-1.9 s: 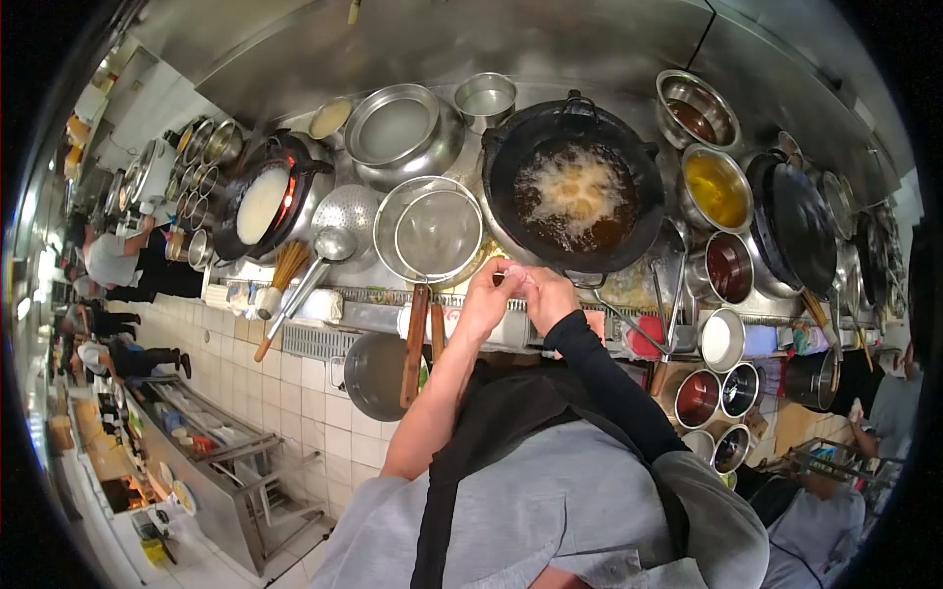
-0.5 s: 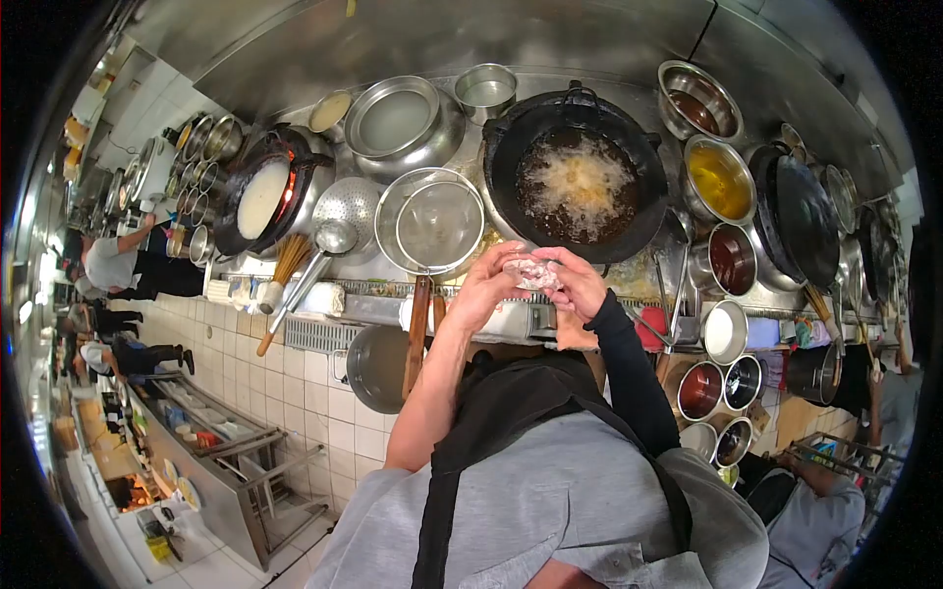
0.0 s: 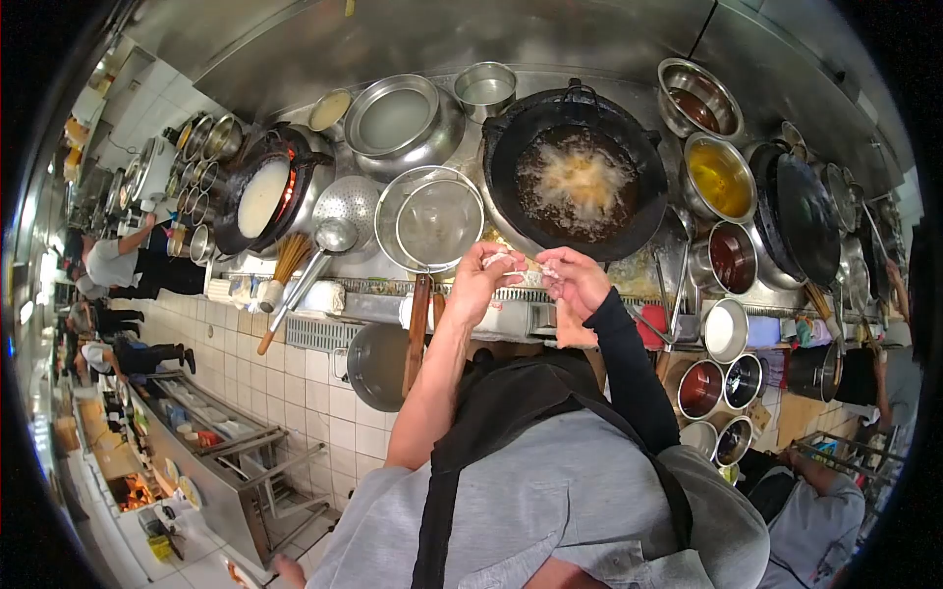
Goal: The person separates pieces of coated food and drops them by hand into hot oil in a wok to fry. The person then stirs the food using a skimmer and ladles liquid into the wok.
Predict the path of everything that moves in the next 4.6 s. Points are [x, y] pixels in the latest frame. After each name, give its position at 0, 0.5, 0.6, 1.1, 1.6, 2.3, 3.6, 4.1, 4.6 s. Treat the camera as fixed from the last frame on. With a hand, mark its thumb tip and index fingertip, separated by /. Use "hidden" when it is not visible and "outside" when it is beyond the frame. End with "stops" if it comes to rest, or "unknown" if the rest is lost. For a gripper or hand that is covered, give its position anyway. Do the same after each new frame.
pale coated food pieces: [533, 272] [567, 261] [568, 261] [594, 261] [620, 237] [589, 232] hidden hidden hidden
left hand: [507, 255]/[508, 249] [506, 256]/[507, 259] [508, 254]/[509, 258] [524, 259]/[529, 255] [530, 278]/[530, 278] [454, 313]/[456, 304] [350, 193]/[357, 196] [365, 153]/[373, 153] [362, 155]/[358, 155]
right hand: [552, 262]/[541, 261] [554, 259]/[551, 257] [555, 259]/[553, 258] [598, 259]/[583, 247] [618, 244]/[621, 223] [583, 238]/[587, 221] [374, 143]/[379, 144] [370, 141]/[371, 145] [391, 127]/[395, 127]

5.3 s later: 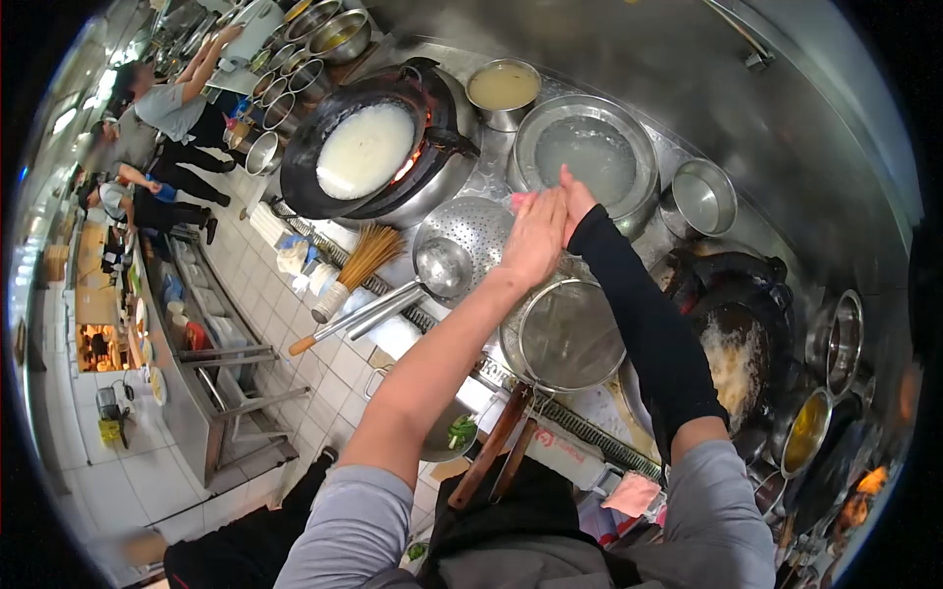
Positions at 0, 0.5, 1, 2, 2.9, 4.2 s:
left hand: [550, 235]/[559, 199] [552, 223]/[556, 221] [535, 192]/[531, 212] [546, 238]/[549, 191] [532, 262]/[546, 231] [547, 195]/[558, 192]
right hand: [556, 168]/[516, 197] [521, 195]/[533, 208] [539, 201]/[530, 198] [553, 179]/[554, 192] [530, 186]/[537, 194] [553, 196]/[554, 198]

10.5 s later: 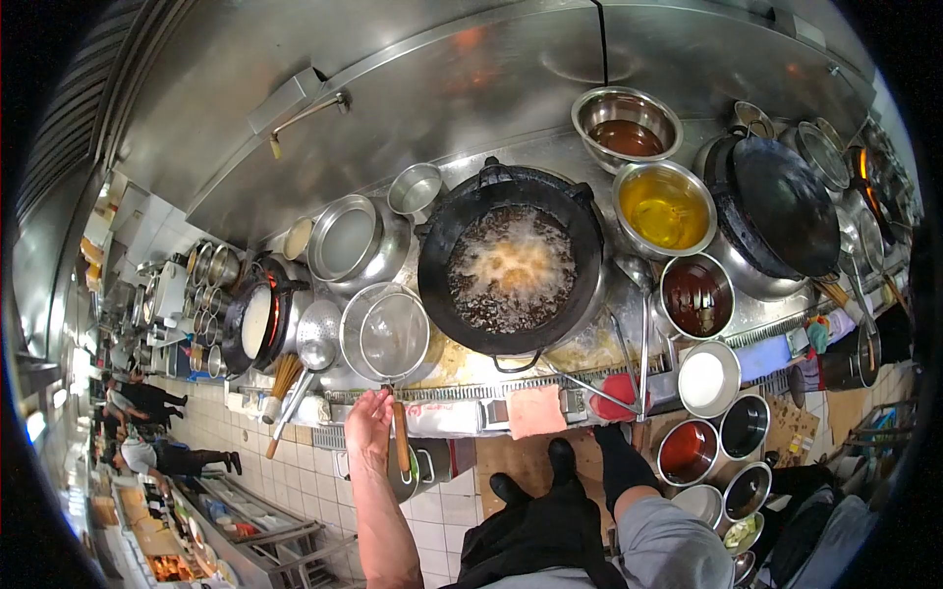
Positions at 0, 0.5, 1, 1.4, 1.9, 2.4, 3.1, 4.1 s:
white towel: hidden hidden hidden [537, 452] [536, 454] [535, 460] [542, 471] [544, 478]
left hand: [368, 396]/[373, 392] [370, 395]/[375, 391] [417, 412]/[421, 407] [524, 466]/[528, 473] [529, 468]/[523, 471] [528, 470]/[521, 475] [546, 491]/[550, 492] [539, 459]/[551, 464]

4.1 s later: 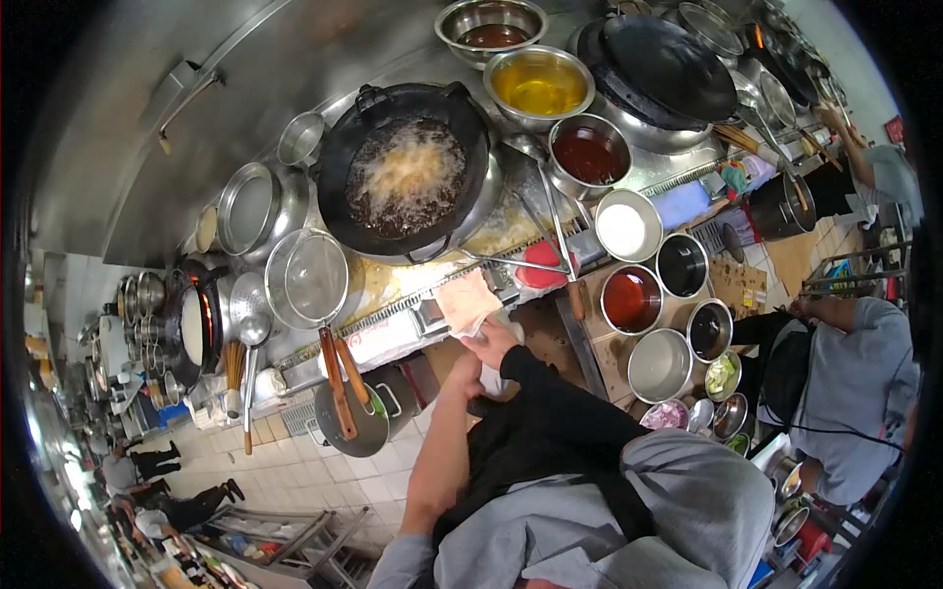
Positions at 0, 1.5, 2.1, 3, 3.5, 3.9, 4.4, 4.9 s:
large wire strainer with wooden handle: [314, 309] [314, 309] [314, 309] [314, 309] [314, 309] [314, 309] [317, 317] [248, 297]
fine mesh skimmer with wooden handle: [318, 287] [318, 287] [318, 287] [318, 287] [318, 287] [318, 287] [318, 284] [271, 180]
white towel: [497, 361] [470, 345] [489, 358] [480, 343] [480, 335] [463, 350] hidden hidden
left hand: [486, 346]/[500, 348] [471, 339]/[472, 339] [449, 327]/[467, 336] [494, 354]/[488, 342] [476, 351]/[487, 355] [396, 417]/[410, 416] [338, 413]/[339, 404] [296, 404]/[274, 388]
right hand: [464, 337]/[470, 331] [475, 331]/[466, 339] [474, 350]/[475, 346] [459, 349]/[460, 339] [475, 371]/[475, 358] [425, 422]/[421, 408] [350, 360]/[354, 364] [306, 262]/[311, 241]

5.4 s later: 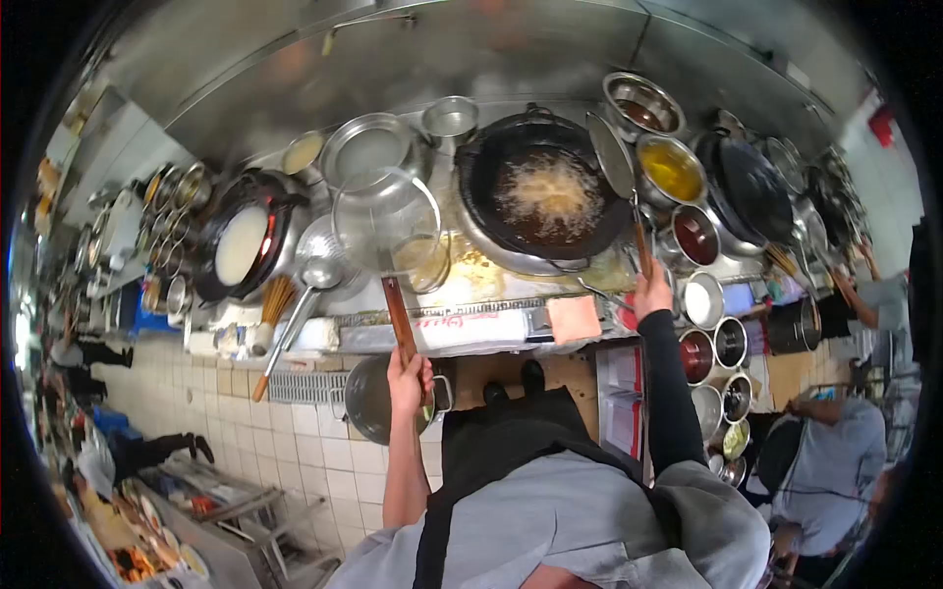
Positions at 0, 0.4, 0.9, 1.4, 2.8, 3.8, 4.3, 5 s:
large wire strainer with wooden handle: [387, 244] [420, 272] [421, 262] [420, 270] stops
fine mesh skimmer with wooden handle: [616, 168] [574, 198] [551, 190] [595, 174] [600, 169] [562, 200] [610, 184] [563, 166]
left hand: [420, 356]/[415, 345] [432, 377]/[434, 373] [447, 369]/[447, 370] [416, 418]/[419, 419] [429, 456]/[432, 460] [426, 459]/[430, 461] [422, 448]/[424, 451] [421, 459]/[424, 460]
right hand: [642, 276]/[653, 257] [613, 272]/[615, 273] [603, 287]/[600, 277] [625, 274]/[636, 257] [623, 261]/[625, 251] [608, 290]/[609, 291] [619, 280]/[622, 270] [595, 256]/[595, 252]

